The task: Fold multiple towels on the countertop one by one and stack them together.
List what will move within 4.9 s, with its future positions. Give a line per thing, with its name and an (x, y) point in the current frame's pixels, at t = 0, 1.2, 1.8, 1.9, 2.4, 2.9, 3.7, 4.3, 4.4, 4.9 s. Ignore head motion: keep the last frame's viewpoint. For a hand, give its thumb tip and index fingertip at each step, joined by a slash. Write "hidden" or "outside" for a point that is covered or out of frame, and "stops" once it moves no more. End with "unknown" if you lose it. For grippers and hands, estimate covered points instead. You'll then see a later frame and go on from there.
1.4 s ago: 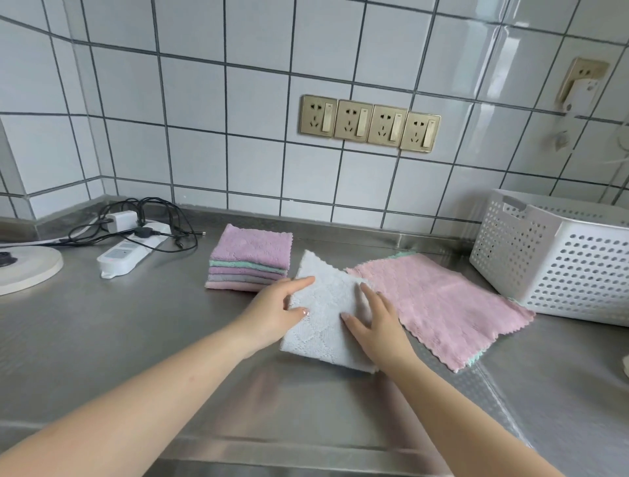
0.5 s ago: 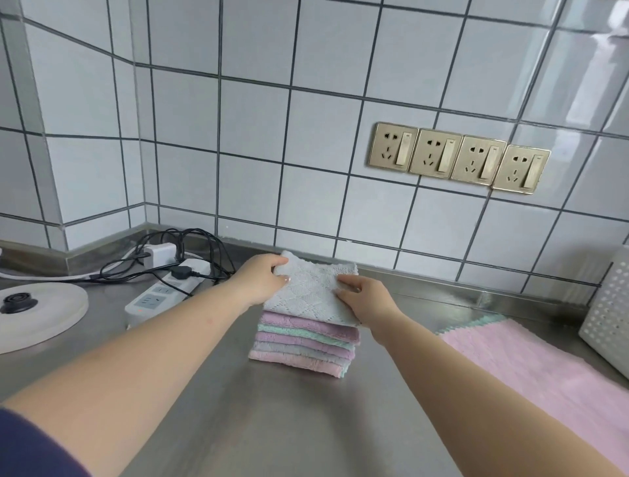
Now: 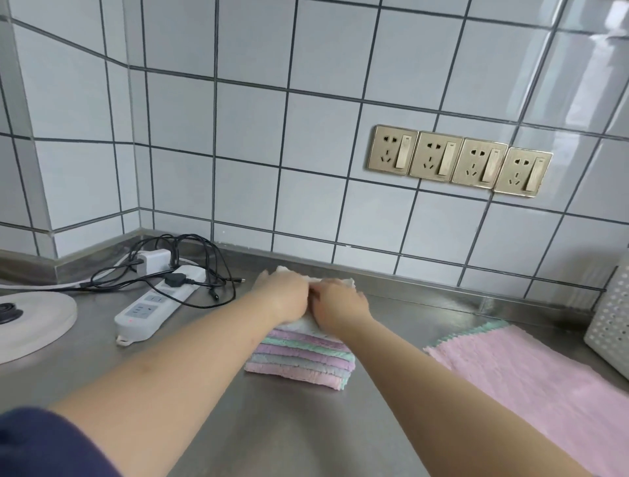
green and pink towel: (541, 391) (569, 406) (560, 407) (560, 406) (561, 393) (540, 294) outside outside outside outside
left hand: (296, 288)/(307, 280) (492, 390)/(504, 386) (532, 430)/(521, 430) (524, 414)/(509, 421) (449, 364)/(467, 380) (484, 183)/(496, 181) outside (366, 463)/(351, 397) (362, 457)/(350, 396) (386, 455)/(377, 399)
right hand: (312, 289)/(302, 285) (536, 430)/(542, 431) (561, 438)/(560, 450) (560, 433)/(557, 448) (603, 426)/(582, 418) outside outside outside outside outside/(591, 451)

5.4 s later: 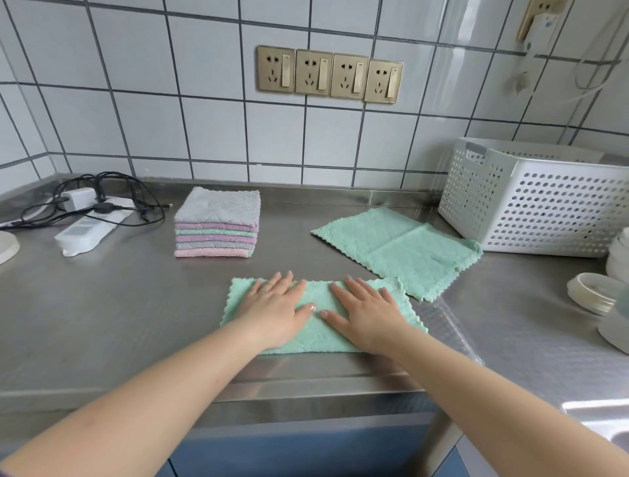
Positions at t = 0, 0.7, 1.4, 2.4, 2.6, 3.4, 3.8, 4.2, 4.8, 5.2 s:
green and pink towel: (323, 316) (317, 315) (314, 353) (313, 300) (311, 289) (311, 294) (305, 289) (303, 295) (299, 294) (290, 261)
left hand: (310, 301)/(303, 274) (331, 347)/(335, 334) (251, 338)/(261, 332) (288, 286)/(269, 317) (282, 263)/(283, 270) (289, 282)/(275, 264) (300, 293)/(306, 273) (298, 289)/(287, 263) (286, 280)/(293, 263) (271, 255)/(277, 228)
right hand: (321, 309)/(332, 279) (321, 287)/(310, 288) (339, 315)/(346, 313) (352, 290)/(364, 321) (350, 267)/(351, 292) (353, 275)/(355, 287) (303, 289)/(293, 270) (308, 292)/(319, 268) (308, 291)/(319, 267) (306, 258)/(314, 245)

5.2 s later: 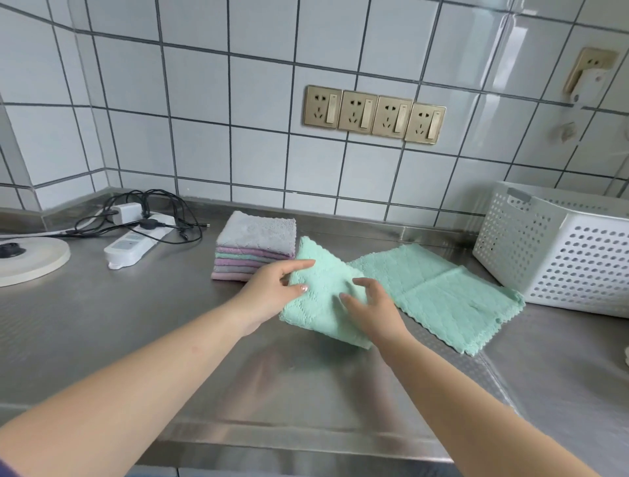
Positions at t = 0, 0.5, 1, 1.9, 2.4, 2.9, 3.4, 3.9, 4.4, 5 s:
green and pink towel: (326, 294) (269, 215) (256, 226) (272, 229) (258, 226) stops
green and pink towel: (439, 294) (439, 294) (439, 294) (439, 294) (439, 294) (434, 284) (432, 283) (452, 228) (405, 289) (363, 386)
left hand: (308, 287)/(316, 260) (249, 213)/(253, 195) (237, 223)/(239, 209) (264, 210)/(270, 204) (362, 272)/(369, 270) (392, 294)/(395, 289) (387, 288)/(392, 287) (389, 194)/(398, 195) (350, 251)/(352, 257) (302, 378)/(308, 366)
right hand: (342, 293)/(349, 280) (293, 212)/(293, 206) (279, 222)/(280, 217) (287, 225)/(298, 208) (403, 283)/(404, 282) (418, 296)/(419, 303) (403, 286)/(426, 308) (497, 197)/(481, 194) (465, 276)/(454, 274) (428, 383)/(436, 391)

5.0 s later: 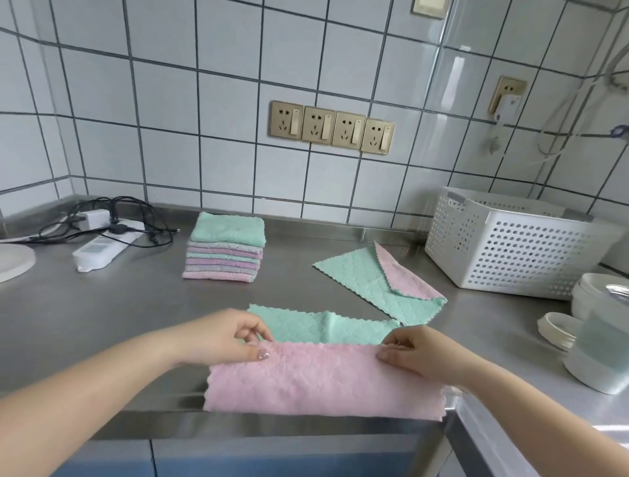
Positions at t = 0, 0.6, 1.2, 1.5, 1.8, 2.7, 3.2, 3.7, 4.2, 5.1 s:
green and pink towel: (324, 364) (322, 349) (324, 342) (322, 346) (327, 345) (327, 389) (324, 399) (324, 320) (318, 333) (308, 333)
left hand: (269, 355)/(274, 344) (262, 304)/(262, 288) (319, 328)/(326, 309) (308, 336)/(305, 309) (310, 332)/(304, 311) (272, 373)/(273, 378) (261, 425)/(310, 386) (304, 325)/(291, 345) (290, 333)/(293, 329) (304, 332)/(306, 310)
right hand: (377, 353)/(383, 359) (375, 316)/(385, 322) (314, 333)/(311, 316) (325, 337)/(337, 313) (350, 338)/(361, 317) (345, 354)/(350, 354) (396, 431)/(359, 384) (358, 320)/(375, 343) (351, 323)/(358, 335) (311, 330)/(310, 308)

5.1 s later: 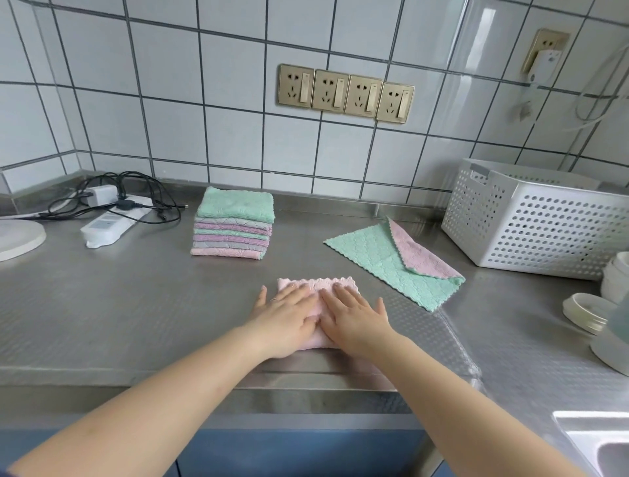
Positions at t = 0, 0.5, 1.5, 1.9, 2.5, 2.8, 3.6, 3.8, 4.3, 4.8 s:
green and pink towel: (318, 312) (316, 312) (260, 198) (238, 194) (238, 203) (241, 206) (236, 198) stops
green and pink towel: (396, 261) (396, 261) (396, 261) (396, 261) (396, 261) (396, 261) (398, 257) (399, 257) (394, 263) (357, 299)
left hand: (315, 310)/(317, 288) (300, 289)/(300, 267) (240, 196)/(243, 176) (220, 190)/(219, 179) (237, 198)/(242, 204) (238, 202)/(234, 192) (346, 259)/(353, 252) (349, 257)/(352, 258) (352, 274)/(352, 267) (329, 329)/(326, 331)
right hand: (322, 309)/(321, 287) (320, 311)/(327, 286) (278, 199)/(282, 186) (251, 195)/(259, 188) (241, 196)/(238, 199) (245, 203)/(252, 196) (380, 278)/(381, 271) (385, 272)/(382, 272) (385, 285)/(385, 286) (384, 343)/(384, 341)

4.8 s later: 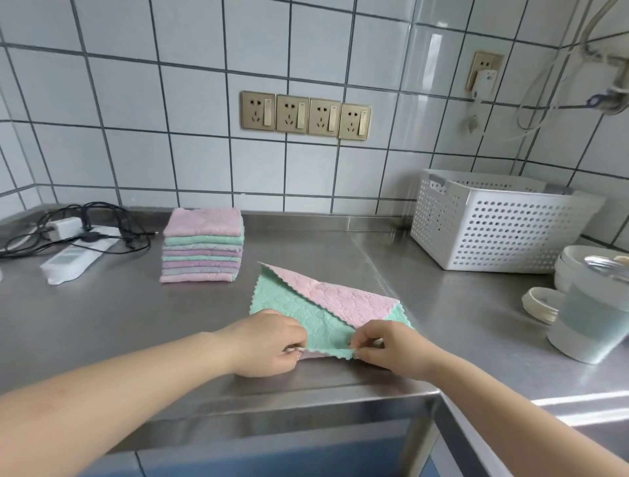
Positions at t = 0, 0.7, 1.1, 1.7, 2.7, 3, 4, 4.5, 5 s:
green and pink towel: (329, 313) (316, 352) (327, 345) (321, 333) (313, 348) (311, 332) (304, 321) (306, 321) (310, 335)
left hand: (300, 345)/(298, 348) (272, 307)/(280, 281) (279, 265)/(281, 269) (310, 372)/(311, 359) (235, 365)/(243, 347) (227, 313)/(228, 297) (297, 313)/(300, 300) (295, 323)/(295, 309) (277, 349)/(282, 349)
right hand: (355, 354)/(354, 352) (362, 320)/(357, 318) (369, 272)/(362, 270) (343, 372)/(344, 367) (382, 367)/(386, 368) (366, 306)/(365, 301) (303, 301)/(295, 289) (319, 306)/(322, 293) (330, 308)/(318, 310)

